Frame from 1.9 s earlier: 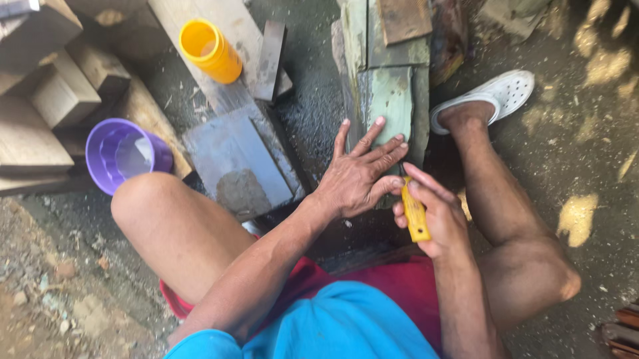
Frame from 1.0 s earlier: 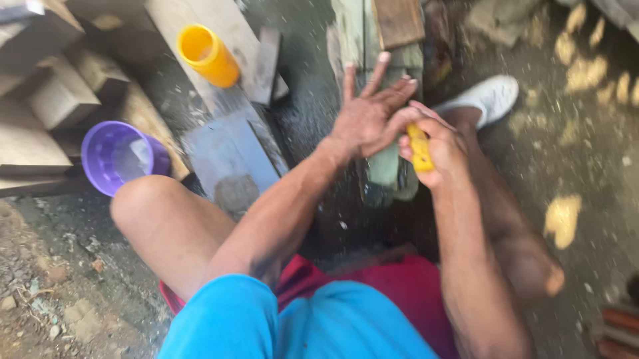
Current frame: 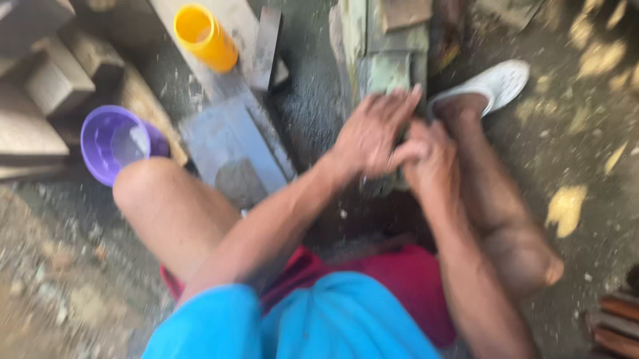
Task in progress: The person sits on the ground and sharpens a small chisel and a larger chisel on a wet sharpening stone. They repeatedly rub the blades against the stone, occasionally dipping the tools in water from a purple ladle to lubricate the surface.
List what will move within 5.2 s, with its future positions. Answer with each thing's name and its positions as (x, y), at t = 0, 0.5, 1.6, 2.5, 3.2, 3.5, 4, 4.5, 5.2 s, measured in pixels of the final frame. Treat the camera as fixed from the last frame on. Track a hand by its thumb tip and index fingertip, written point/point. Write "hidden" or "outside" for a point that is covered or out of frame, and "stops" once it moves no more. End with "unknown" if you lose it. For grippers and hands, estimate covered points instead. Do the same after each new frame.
small chisel with yellow handle: (424, 153) (428, 157) (413, 212) hidden hidden (442, 190) (343, 272) (289, 259) (289, 275)
left hand: (425, 153)/(411, 91) (416, 109)/(406, 49) (399, 193)/(400, 156) (407, 159)/(406, 127) (406, 115)/(403, 90) (387, 162)/(370, 104) (303, 237)/(308, 219) (260, 248)/(263, 237) (262, 232)/(276, 210)
right hand: (408, 149)/(403, 140) (415, 154)/(425, 127) (416, 191)/(407, 173) (414, 160)/(411, 139) (416, 129)/(414, 125) (452, 187)/(434, 159) (372, 263)/(347, 240) (323, 252)/(309, 239) (314, 280)/(302, 255)

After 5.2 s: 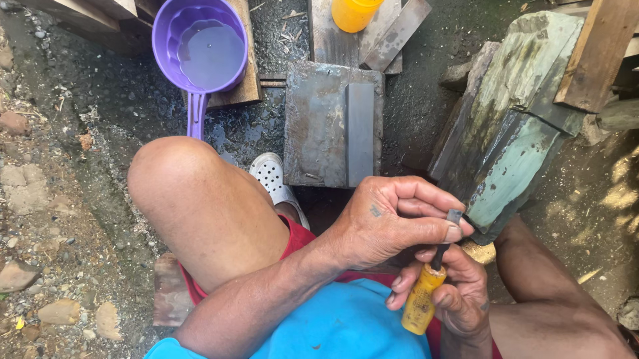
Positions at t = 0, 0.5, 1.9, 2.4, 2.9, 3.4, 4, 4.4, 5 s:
small chisel with yellow handle: (430, 278) hidden (518, 212) (390, 101) hidden hidden hidden hidden hidden
left hand: (449, 229)/(458, 209) (451, 235)/(453, 228) (511, 227)/(512, 174) (370, 123)/(354, 91) (396, 133)/(384, 95) (389, 115)/(376, 85) (383, 145)/(368, 108) (379, 111)/(361, 81) (390, 150)/(372, 109)
right hand: (447, 292)/(421, 256) (444, 242)/(443, 226) (512, 219)/(523, 198) (394, 131)/(394, 112) (395, 133)/(390, 112) (390, 110)/(384, 96) (389, 141)/(379, 120) (383, 118)/(376, 99) (382, 154)/(377, 140)

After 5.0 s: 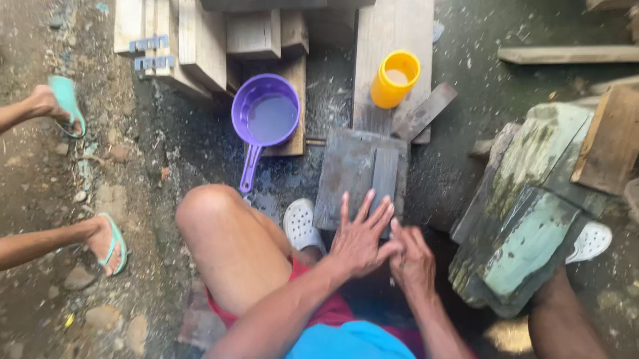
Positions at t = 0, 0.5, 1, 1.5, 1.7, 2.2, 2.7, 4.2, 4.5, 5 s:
small chisel with yellow handle: hidden hidden hidden hidden (420, 203) (401, 264) (401, 275) hidden hidden (430, 269)
left hand: (404, 233)/(392, 192) (402, 215)/(389, 183) (399, 253)/(385, 212) (397, 230)/(389, 193) (414, 177)/(403, 138) (365, 243)/(393, 216) (376, 255)/(396, 226) (400, 304)/(396, 258) (398, 304)/(392, 256) (288, 92)/(289, 91)
right hand: (398, 234)/(394, 221) (405, 215)/(397, 201) (401, 246)/(397, 225) (399, 226)/(396, 209) (411, 205)/(420, 185) (405, 254)/(400, 238) (402, 256)/(396, 243) (404, 267)/(399, 252) (404, 273)/(396, 254) (424, 265)/(437, 237)

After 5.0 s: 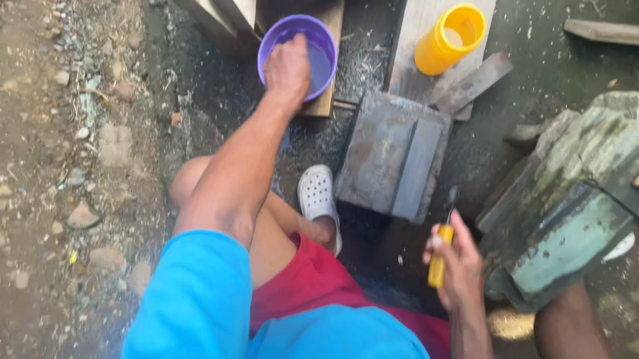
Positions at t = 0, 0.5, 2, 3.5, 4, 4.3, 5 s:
small chisel with yellow handle: (441, 247) (444, 222) (523, 340) hidden hidden (521, 300) (540, 272)
left hand: (299, 48)/(300, 47) (327, 51)/(319, 72) (575, 317)/(578, 303) (548, 303)/(566, 245) (613, 269)/(630, 211) (560, 287)/(591, 247) (550, 275)/(559, 241)
right hand: (437, 243)/(451, 215) (456, 217)/(449, 194) (522, 350)/(527, 317) (537, 279)/(554, 264) (595, 242)/(606, 232) (534, 303)/(532, 274) (545, 272)/(528, 258)

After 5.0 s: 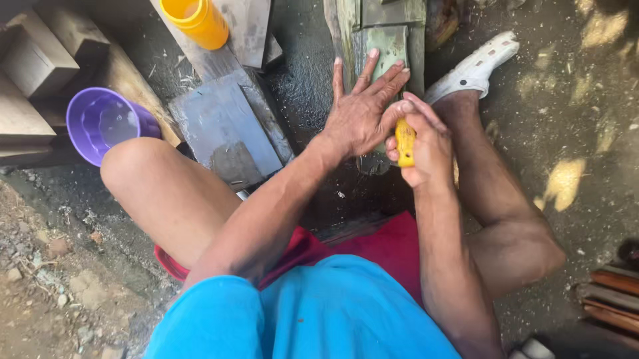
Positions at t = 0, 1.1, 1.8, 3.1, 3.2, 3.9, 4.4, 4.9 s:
small chisel with yellow handle: (404, 138) (399, 126) (399, 144) hidden hidden (405, 170) (402, 211) (402, 182)
left hand: (404, 137)/(400, 100) (397, 104)/(394, 69) (372, 143)/(361, 93) (403, 201)/(393, 141) (411, 140)/(404, 85) (389, 149)/(397, 119) (391, 197)/(394, 155) (393, 162)/(392, 121)
right hand: (407, 135)/(396, 132) (403, 110)/(399, 94) (401, 168)/(402, 143) (395, 188)/(398, 164) (405, 128)/(404, 105) (409, 157)/(401, 136) (413, 178)/(401, 160) (410, 167)/(400, 148)

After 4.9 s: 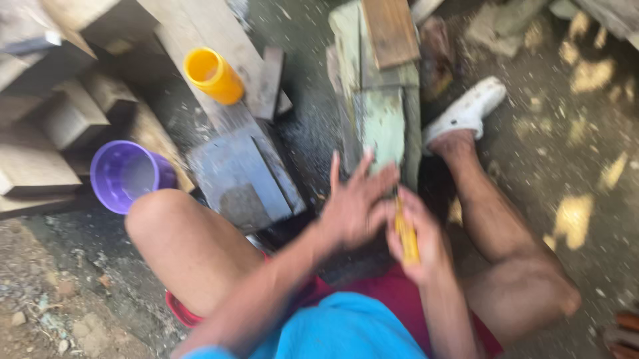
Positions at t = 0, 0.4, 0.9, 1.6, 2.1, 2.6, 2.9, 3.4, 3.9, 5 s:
small chisel with yellow handle: (404, 229) (400, 191) (413, 189) (431, 188) (422, 214) (422, 206) (416, 198) hidden hidden (419, 229)
left hand: (395, 210)/(394, 172) (372, 211)/(364, 152) (404, 244)/(401, 185) (428, 160)/(422, 102) (411, 201)/(414, 163) (408, 192)/(413, 158) (405, 187)/(408, 146) (414, 223)/(414, 175) (429, 194)/(418, 144) (410, 214)/(412, 175)
right hand: (412, 215)/(402, 196) (410, 217)/(408, 198) (402, 234)/(401, 217) (420, 190)/(434, 161) (430, 190)/(418, 170) (428, 185)/(418, 168) (429, 174)/(416, 166) (414, 210)/(413, 187) (418, 195)/(417, 169) (420, 219)/(415, 195)

